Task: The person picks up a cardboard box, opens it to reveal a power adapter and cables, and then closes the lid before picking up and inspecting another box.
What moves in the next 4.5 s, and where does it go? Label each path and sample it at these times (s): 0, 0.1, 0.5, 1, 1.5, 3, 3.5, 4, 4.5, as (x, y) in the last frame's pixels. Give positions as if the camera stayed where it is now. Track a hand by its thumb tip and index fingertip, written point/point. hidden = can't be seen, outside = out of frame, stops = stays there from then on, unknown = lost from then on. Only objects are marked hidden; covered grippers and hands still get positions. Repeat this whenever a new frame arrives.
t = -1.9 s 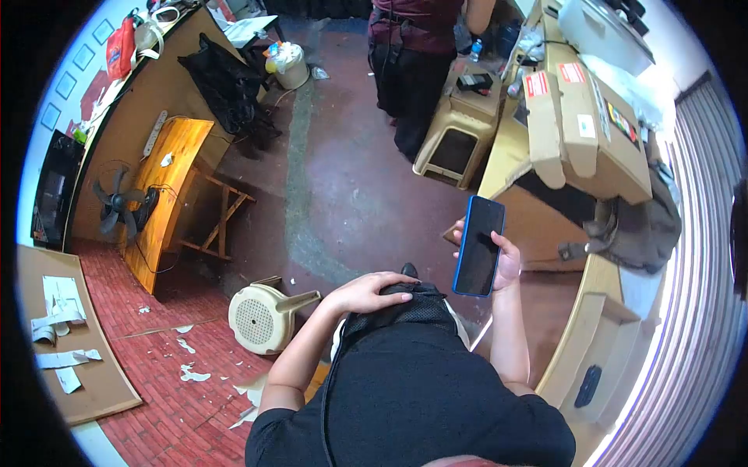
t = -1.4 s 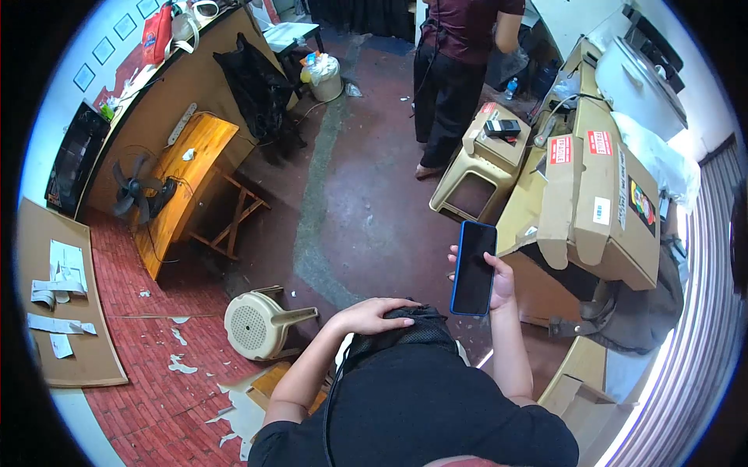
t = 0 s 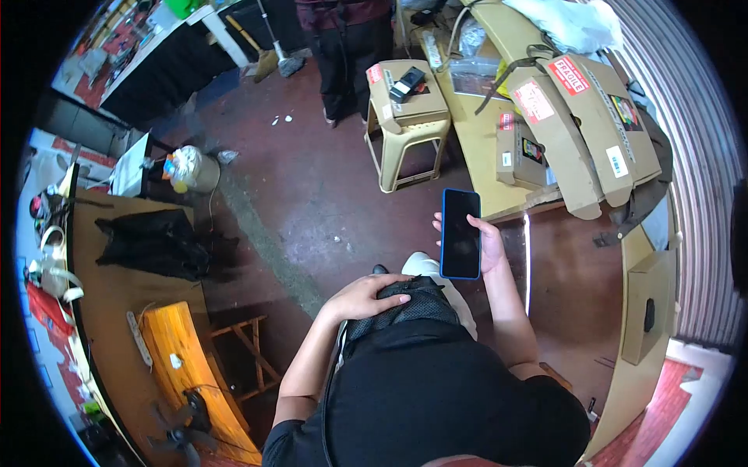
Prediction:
smartphone in blue case: (460, 233) (465, 231) (478, 196) (496, 168) (497, 155) (480, 73) (437, 217) (314, 331) (225, 360)
left hand: (408, 299)/(410, 277) (409, 292)/(411, 272) (412, 236)/(416, 221) (446, 176)/(450, 168) (447, 147)/(456, 146) (462, 63)/(479, 65) (425, 192)/(447, 208) (301, 312)/(315, 323) (234, 347)/(237, 355)
right hand: (470, 215)/(444, 210) (475, 212)/(450, 207) (487, 177)/(470, 173) (501, 155)/(489, 146) (504, 140)/(492, 132) (457, 221)/(451, 222) (401, 261)/(402, 257) (292, 335)/(309, 328) (213, 351)/(225, 357)

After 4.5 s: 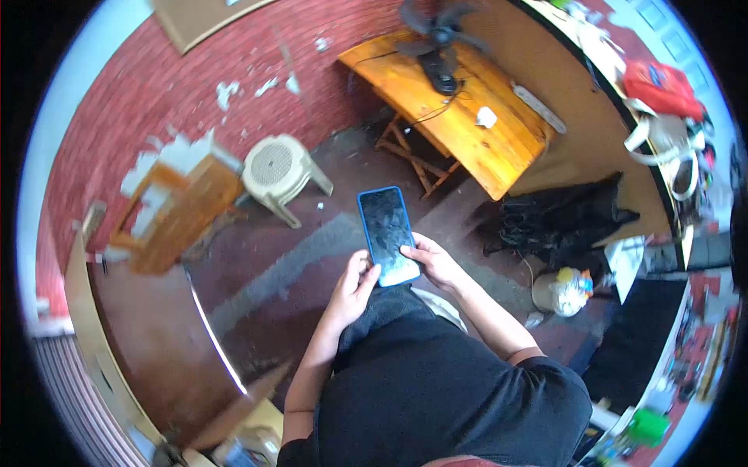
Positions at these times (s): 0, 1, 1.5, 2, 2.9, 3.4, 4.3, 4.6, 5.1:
smartphone in blue case: (388, 236) (608, 75) (605, 58) (603, 55) (605, 60) (605, 60) hidden hidden hidden
left hand: (377, 270)/(374, 255) (413, 204)/(415, 196) (423, 196)/(420, 190) (423, 191)/(419, 184) (368, 216)/(378, 221) (371, 326)/(377, 326) (362, 360)/(366, 363) (362, 359)/(371, 360) (293, 373)/(292, 368)
right hand: (401, 248)/(389, 241) (612, 70)/(608, 72) (597, 56)/(601, 46) (597, 54)/(610, 60) (496, 77)/(491, 71) (392, 227)/(386, 225) (326, 303)/(325, 298) (310, 302)/(308, 298) (173, 279)/(172, 280)

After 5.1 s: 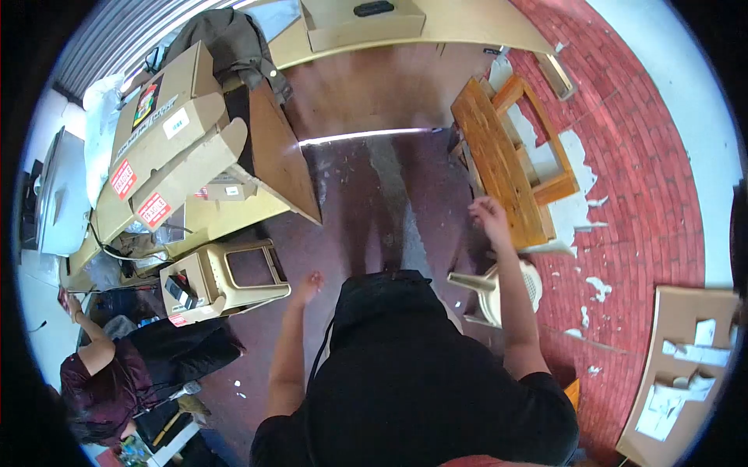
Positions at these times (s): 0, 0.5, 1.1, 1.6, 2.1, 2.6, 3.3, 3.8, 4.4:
left hand: (318, 276)/(323, 274) (274, 32)/(282, 31) outside/(278, 6) outside outside (299, 15)/(300, 5) (321, 63)/(308, 34) (334, 62)/(313, 40) (330, 55)/(316, 43)
right hand: (475, 208)/(475, 203) (458, 20)/(449, 20) outside outside outside (421, 0)/outside (442, 32)/(438, 10) (440, 33)/(434, 11) (423, 29)/(421, 6)

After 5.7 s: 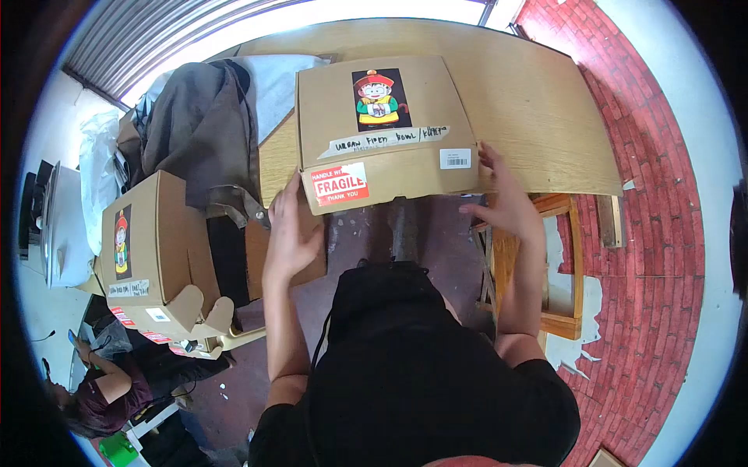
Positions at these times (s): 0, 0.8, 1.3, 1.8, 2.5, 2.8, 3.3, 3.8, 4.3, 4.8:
cardboard box with cartoon sticker and torn fragile label: (388, 128) (383, 128) (379, 132) (380, 132) (388, 154) (491, 157) (579, 139) (581, 134) (584, 142) (584, 142)
left hand: (314, 225)/(293, 176) (341, 219)/(310, 139) (334, 205)/(303, 161) (336, 201)/(300, 157) (317, 206)/(295, 170) (451, 216)/(444, 164) (559, 171)/(565, 133) (408, 331)/(419, 282) (125, 366)/(112, 355) (133, 326)/(116, 299)
right hand: (468, 199)/(483, 144) (455, 195)/(459, 110) (449, 182)/(460, 128) (431, 184)/(460, 132) (444, 219)/(473, 167) (537, 212)/(567, 185) (586, 185)/(611, 161) (576, 177)/(605, 153) (269, 296)/(235, 261) (198, 317)/(179, 298)

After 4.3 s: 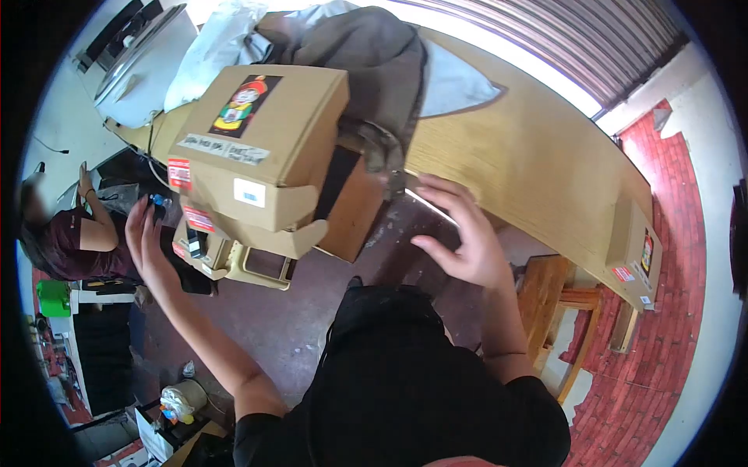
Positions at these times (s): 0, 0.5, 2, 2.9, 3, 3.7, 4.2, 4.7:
cardboard box with cartoon sticker and long two-line tape label: (257, 134) (251, 140) (237, 137) (226, 125) (223, 128) (322, 153) (572, 227) (648, 250)
left hand: (148, 222)/(139, 202) (176, 192)/(176, 155) (198, 186)/(193, 163) (207, 164)/(198, 128) (207, 168)/(198, 131) (276, 215)/(254, 166) (407, 254)/(425, 208) (344, 203)/(346, 170)
right hand: (420, 241)/(422, 192) (296, 223)/(297, 191) (306, 215)/(293, 181) (277, 186)/(303, 137) (278, 191)/(303, 144) (421, 241)/(428, 209) (605, 313)/(603, 282) (668, 297)/(658, 301)

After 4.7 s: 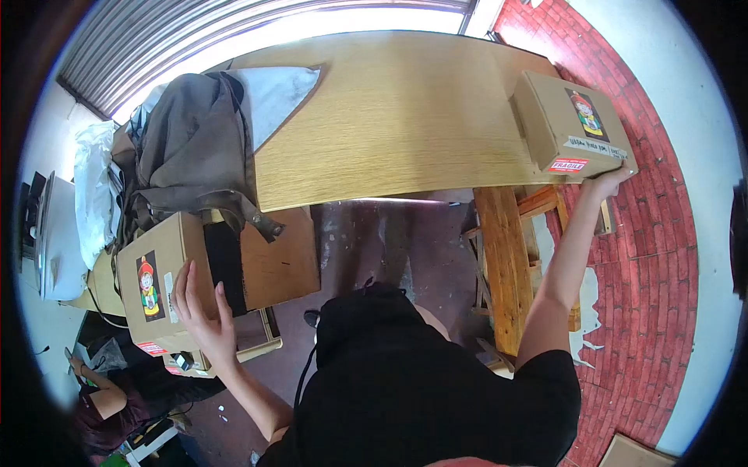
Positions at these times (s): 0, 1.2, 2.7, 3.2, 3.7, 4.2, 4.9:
cardboard box with cartoon sticker and long two-line tape label: (573, 123) (579, 112) (424, 175) stops
cardboard box with cartoon sticker and short tape label: (164, 283) (164, 283) (190, 279) (191, 288) (195, 282) (192, 287) (192, 279)
left hand: (213, 287)/(193, 263) (193, 305)/(177, 289) (166, 348)/(152, 338) (161, 352)/(152, 349) (168, 350)/(161, 341) (166, 360)/(159, 348) (164, 345)/(156, 339)
right hand: (624, 159)/(616, 166) (623, 154)/(619, 178) (228, 335)/(217, 308) (219, 345)/(218, 331) (218, 326)/(219, 298) (218, 328)/(213, 297) (219, 319)/(212, 291)

